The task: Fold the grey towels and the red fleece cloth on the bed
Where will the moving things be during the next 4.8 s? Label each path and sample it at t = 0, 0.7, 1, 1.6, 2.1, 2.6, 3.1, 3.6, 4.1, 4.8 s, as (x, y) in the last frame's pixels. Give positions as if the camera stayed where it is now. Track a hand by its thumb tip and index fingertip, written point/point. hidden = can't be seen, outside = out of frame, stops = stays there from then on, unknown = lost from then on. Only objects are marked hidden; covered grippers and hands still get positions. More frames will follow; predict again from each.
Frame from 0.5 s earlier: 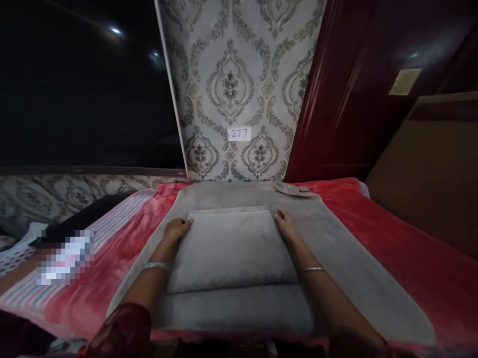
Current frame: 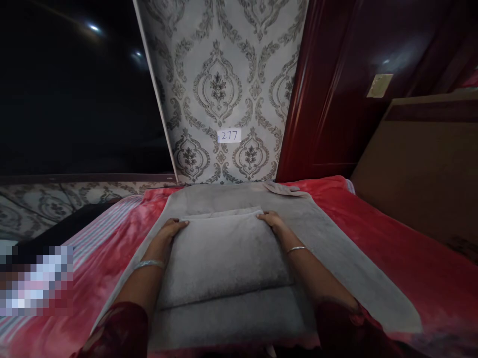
folded grey towel: (223, 255) (223, 215) (224, 231) (229, 258) (223, 257) stops
left hand: (189, 223)/(183, 225) (175, 192)/(171, 187) (162, 248)/(162, 236) (197, 249)/(201, 232) (232, 238)/(228, 224) (189, 233)/(187, 225) (261, 279)/(257, 256) (187, 281)/(185, 261) (254, 267)/(256, 247) (269, 273)/(262, 251)
right hand: (254, 216)/(256, 217) (269, 182)/(272, 180) (289, 239)/(284, 224) (275, 235)/(268, 219) (248, 234)/(248, 221) (248, 233)/(248, 221) (261, 264)/(257, 248) (260, 264)/(256, 248) (310, 257)/(301, 235) (302, 265)/(290, 245)

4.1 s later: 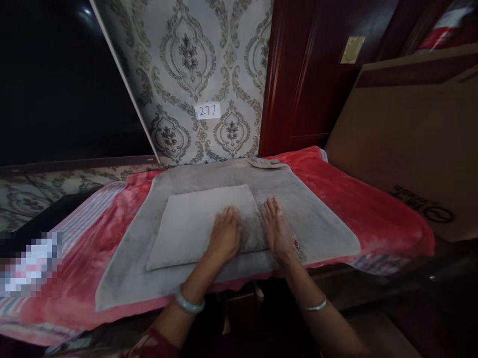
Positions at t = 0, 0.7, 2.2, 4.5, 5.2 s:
left hand: (234, 228)/(236, 213) (248, 232)/(243, 216) (197, 231)/(188, 218) (174, 204)/(170, 206) (171, 212)/(169, 212)
right hand: (278, 211)/(273, 197) (273, 219)/(266, 207) (269, 218)/(264, 208) unknown

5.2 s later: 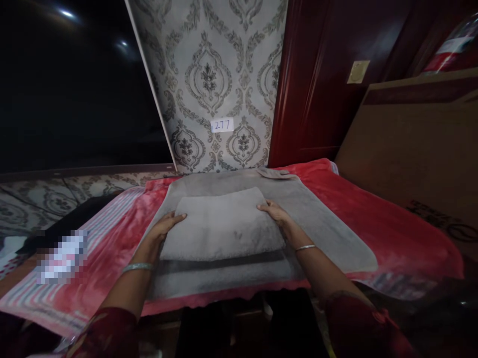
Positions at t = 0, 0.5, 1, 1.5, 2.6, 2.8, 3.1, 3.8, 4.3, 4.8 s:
left hand: (188, 215)/(186, 215) (185, 229)/(181, 231) (239, 212)/(237, 201) (221, 213)/(217, 206) (217, 219)/(213, 208) (218, 219)/(214, 208) (250, 247)/(249, 230) (177, 246)/(167, 234) (184, 211)/(179, 212) (182, 202)/(180, 202)
right hand: (257, 208)/(254, 203) (260, 218)/(259, 213) (248, 191)/(244, 187) (253, 198)/(248, 197) (238, 215)/(241, 205) (247, 226)/(246, 217) (261, 245)/(254, 231) (265, 238)/(266, 220) (254, 207)/(255, 207) (251, 198)/(251, 198)

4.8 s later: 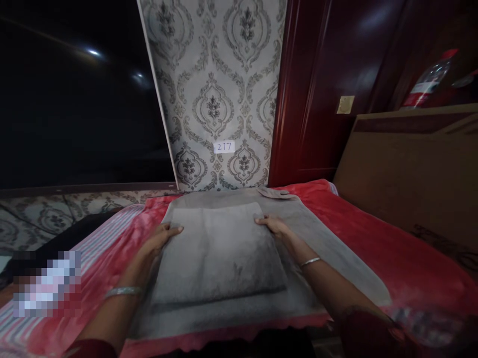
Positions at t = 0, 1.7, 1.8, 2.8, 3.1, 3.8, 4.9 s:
folded grey towel: (218, 251) (223, 254) (224, 256) (223, 271) (227, 270) stops
right hand: (254, 220)/(254, 219) (265, 227)/(263, 224) (265, 230)/(263, 228) (263, 226)/(262, 225) (261, 226)/(261, 227) (265, 228)/(263, 228) (244, 235)/(244, 225)

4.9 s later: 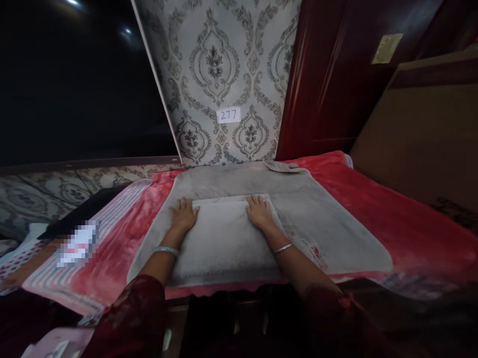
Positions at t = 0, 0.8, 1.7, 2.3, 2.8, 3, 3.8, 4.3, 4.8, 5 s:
left hand: (199, 207)/(193, 198) (216, 235)/(212, 220) (244, 266)/(241, 239) (183, 275)/(195, 247) (251, 265)/(264, 246) (271, 261)/(277, 245) (221, 250)/(224, 236) (270, 274)/(286, 258) stops

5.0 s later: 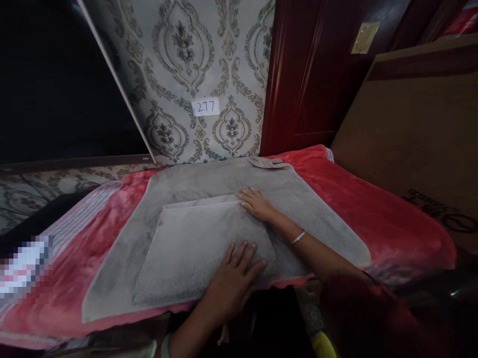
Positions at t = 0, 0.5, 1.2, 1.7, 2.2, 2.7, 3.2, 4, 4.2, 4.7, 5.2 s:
left hand: (251, 282)/(266, 263) (255, 291)/(259, 268) (263, 284)/(272, 261) (272, 287)/(278, 265) (256, 295)/(265, 269) (249, 293)/(253, 271) (206, 242)/(206, 223) (197, 220)/(197, 206) (202, 219)/(199, 205) (170, 215)/(165, 208) (168, 215)/(160, 220)
right hand: (239, 206)/(233, 197) (227, 227)/(217, 215) (246, 210)/(237, 200) (241, 214)/(234, 204) (230, 225)/(221, 213) (219, 219)/(213, 206) (218, 233)/(217, 217) (216, 219)/(217, 205) (221, 217)/(223, 202) (241, 206)/(247, 196) (247, 204)/(254, 201)

